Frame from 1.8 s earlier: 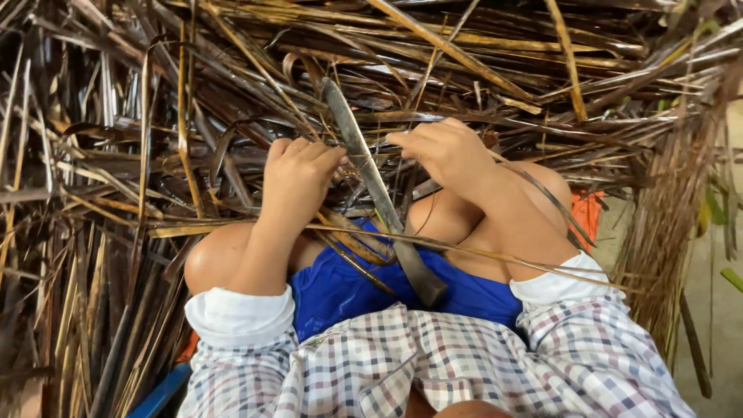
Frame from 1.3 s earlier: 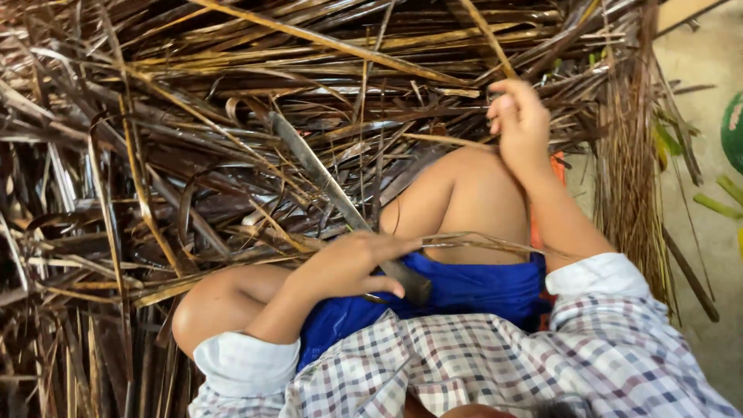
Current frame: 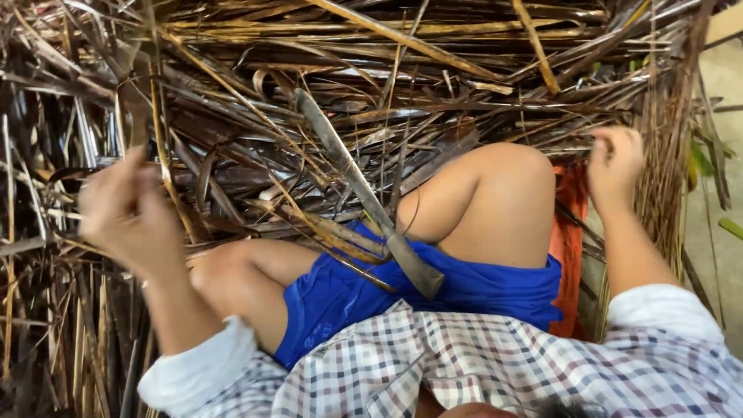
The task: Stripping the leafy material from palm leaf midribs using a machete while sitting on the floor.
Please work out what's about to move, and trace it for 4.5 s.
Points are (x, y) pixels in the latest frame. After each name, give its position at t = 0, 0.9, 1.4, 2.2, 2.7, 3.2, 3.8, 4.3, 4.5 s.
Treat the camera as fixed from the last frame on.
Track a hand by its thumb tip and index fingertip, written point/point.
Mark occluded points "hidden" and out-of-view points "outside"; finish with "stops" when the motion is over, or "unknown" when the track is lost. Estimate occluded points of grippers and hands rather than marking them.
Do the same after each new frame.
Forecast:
machete: (363, 195) (363, 195) (363, 195) (364, 200) (358, 193) (342, 153) (305, 180) (311, 182) (315, 182)
tan palm leaflet with midrib: (406, 41) (315, 37) (215, 85) (69, 154) (56, 158) (98, 169) (173, 136) (223, 119) (245, 111)
left hand: (150, 169)/(149, 156) (227, 197)/(186, 157) (322, 144)/(321, 131) (253, 142)/(271, 129) (228, 139)/(248, 127) (280, 138)/(298, 127) (309, 174)/(312, 156) (309, 182)/(315, 167) (308, 184)/(317, 170)
right hand: (603, 147)/(593, 137) (412, 49)/(414, 52) (318, 127)/(322, 122) (332, 167)/(351, 158) (334, 175)/(343, 156) (345, 163)/(342, 152) (323, 194)/(316, 129) (329, 194)/(314, 136) (331, 192)/(316, 137)

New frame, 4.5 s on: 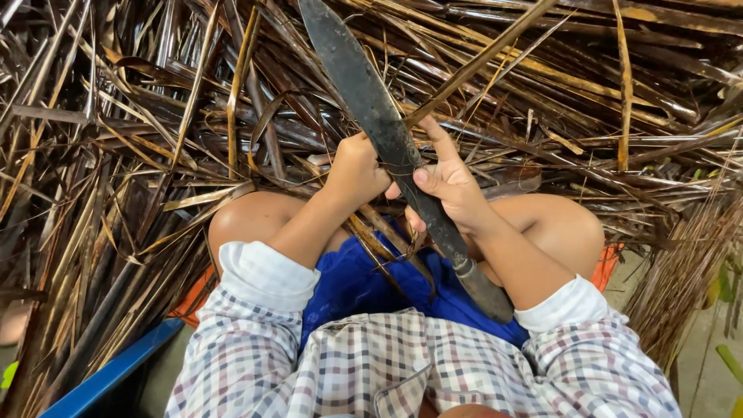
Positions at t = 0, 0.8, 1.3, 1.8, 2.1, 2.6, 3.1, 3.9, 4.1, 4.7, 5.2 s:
machete: (401, 159) (404, 159) (408, 156) (446, 136) (480, 122) (494, 105) (504, 105) (532, 105) (528, 108) (442, 119) (415, 119)
tan palm leaflet with midrib: (478, 60) (456, 63) (475, 66) (484, 71) (480, 83) (450, 92) (408, 104) (247, 158) (273, 150) (389, 116) (575, 60)
left hand: (381, 159)/(397, 148) (398, 137)/(397, 143) (404, 131)/(409, 125) (389, 142)/(396, 142) (367, 146)/(369, 151) (303, 157)/(299, 173) (224, 180)/(229, 195) (46, 248)/(66, 234) (96, 201)/(102, 193) (409, 91)/(420, 83) (394, 107)/(406, 112)
right hand: (415, 174)/(422, 117) (414, 169)/(417, 116) (418, 164)/(424, 112) (449, 138)/(459, 92) (481, 116)/(497, 68) (492, 96)/(515, 54) (499, 89)/(519, 50) (530, 78)/(555, 42) (529, 81)/(556, 47) (443, 148)/(457, 86) (427, 154)/(437, 98)

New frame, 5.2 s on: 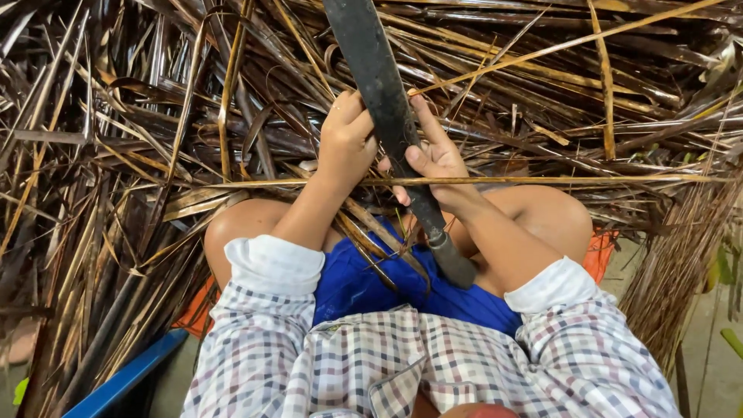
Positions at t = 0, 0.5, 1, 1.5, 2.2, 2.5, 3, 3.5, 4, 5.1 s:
machete: (392, 118) (400, 122) (401, 122) (479, 109) (516, 105) (524, 102) (546, 103) (553, 103) (561, 106) (395, 116)
tan palm leaflet with midrib: (546, 51) (535, 55) (516, 58) (497, 56) (487, 45) (458, 45) (413, 53) (386, 54) (381, 80) (460, 50)
left hand: (375, 109)/(387, 112) (381, 111)/(394, 114) (375, 117)/(386, 112) (346, 115)/(361, 98) (290, 98)/(312, 90) (250, 92)/(274, 77) (194, 68)/(213, 61) (158, 66)/(176, 67) (142, 105)/(143, 98) (400, 119)/(403, 121)
right hand: (409, 152)/(417, 97) (414, 148)/(423, 95) (413, 143)/(425, 87) (483, 106)/(505, 59) (525, 90)/(554, 46) (531, 83)/(565, 41) (569, 75)/(602, 41) (576, 73)/(611, 38) (593, 71)/(630, 38) (409, 148)/(423, 84)

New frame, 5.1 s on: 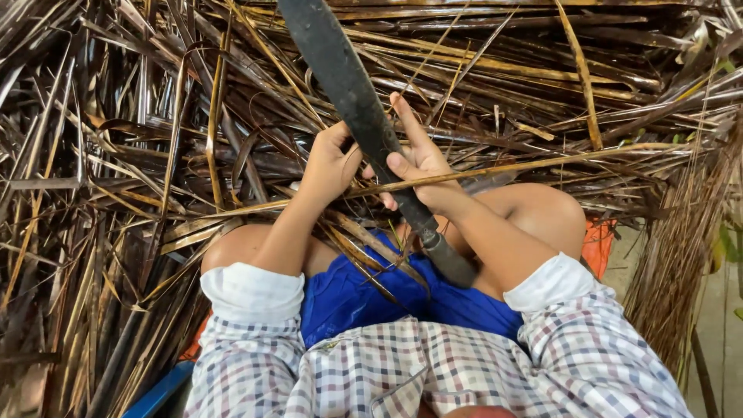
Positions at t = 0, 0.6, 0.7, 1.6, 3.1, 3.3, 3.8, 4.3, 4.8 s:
machete: (371, 130) (409, 114) (421, 113) (472, 111) (499, 110) (506, 108) (522, 110) (404, 112) (484, 111)
tan palm leaflet with midrib: (427, 60) (463, 70) (465, 69) (437, 78) (350, 83) (334, 88) (334, 103) (376, 106) (412, 137)
left hand: (377, 132)/(381, 134) (350, 138)/(362, 128) (344, 138)/(355, 127) (267, 129)/(281, 128) (150, 132)/(164, 130) (137, 144)/(149, 140) (114, 146)/(115, 137) (358, 119)/(349, 111) (356, 159)/(365, 155)
right hand: (389, 160)/(396, 96) (419, 137)/(429, 83) (428, 132)/(440, 77) (475, 112)/(496, 60) (509, 96)/(537, 48) (517, 90)/(553, 46) (539, 84)/(580, 44) (417, 144)/(410, 113) (489, 93)/(490, 81)

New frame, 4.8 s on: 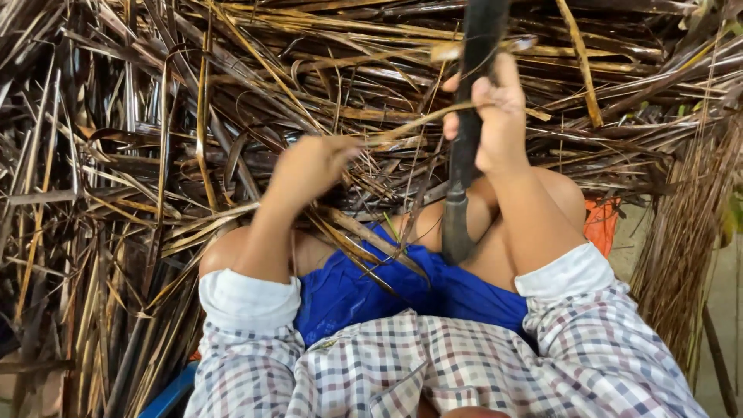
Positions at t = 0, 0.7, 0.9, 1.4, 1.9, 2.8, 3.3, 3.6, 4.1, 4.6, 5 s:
machete: (470, 99) (423, 107) (391, 119) (352, 133) (443, 115) (381, 136) (430, 126) (442, 123) (339, 149) (321, 162) (348, 150)
tan palm leaflet with midrib: (401, 130) (386, 108) (418, 69) (414, 83) (333, 84) (366, 114) (379, 107) (254, 97) (364, 86) (356, 102) (360, 93)
left hand: (343, 156)/(353, 150) (356, 128)/(361, 113) (364, 134)/(375, 126) (349, 145)/(361, 142) (285, 130)/(300, 129) (334, 139)/(341, 134) (323, 136)/(331, 136) (227, 131)/(246, 122) (293, 133)/(307, 143) (287, 139)/(296, 162) (291, 136)/(303, 144)
right hand: (474, 80)/(475, 67) (427, 119)/(426, 87) (403, 145)/(413, 82) (375, 168)/(373, 110) (442, 105)/(463, 48) (386, 150)/(389, 93) (430, 120)/(451, 62) (433, 108)/(462, 52) (364, 180)/(373, 105) (349, 193)/(346, 124) (365, 176)/(368, 108)

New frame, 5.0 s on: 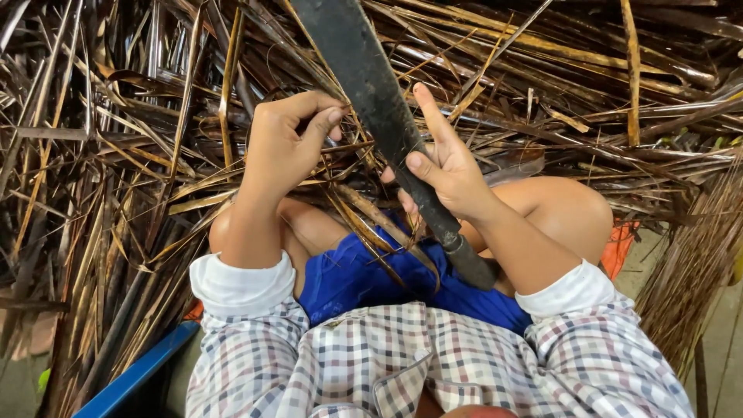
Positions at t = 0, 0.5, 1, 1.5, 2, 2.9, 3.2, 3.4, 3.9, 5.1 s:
machete: (391, 130) (365, 138) (428, 172) (413, 190) stops
tan palm leaflet with midrib: (418, 70) (415, 73) (371, 57) (416, 108) (530, 224) (719, 281) hidden hidden hidden hidden
brown palm leaflet with midrib: hidden hidden hidden hidden hidden hidden hidden hidden (498, 25) (428, 22)
left hand: (337, 106)/(348, 116) (336, 107)/(346, 129) (336, 91)/(344, 87) (360, 116)/(366, 116) (484, 246)/(505, 247) (392, 222)/(408, 203) (462, 124)/(480, 93) (416, 114)/(428, 89) (382, 95)/(386, 70) (408, 106)/(411, 92)
right hand: (406, 160)/(419, 88) (393, 173)/(402, 98) (420, 129)/(422, 105) (418, 162)/(425, 120) (573, 232)/(569, 222) (686, 353)/(695, 354) (691, 140)/(701, 129) (591, 71)/(591, 59) (555, 64)/(551, 62) (426, 117)/(430, 123)

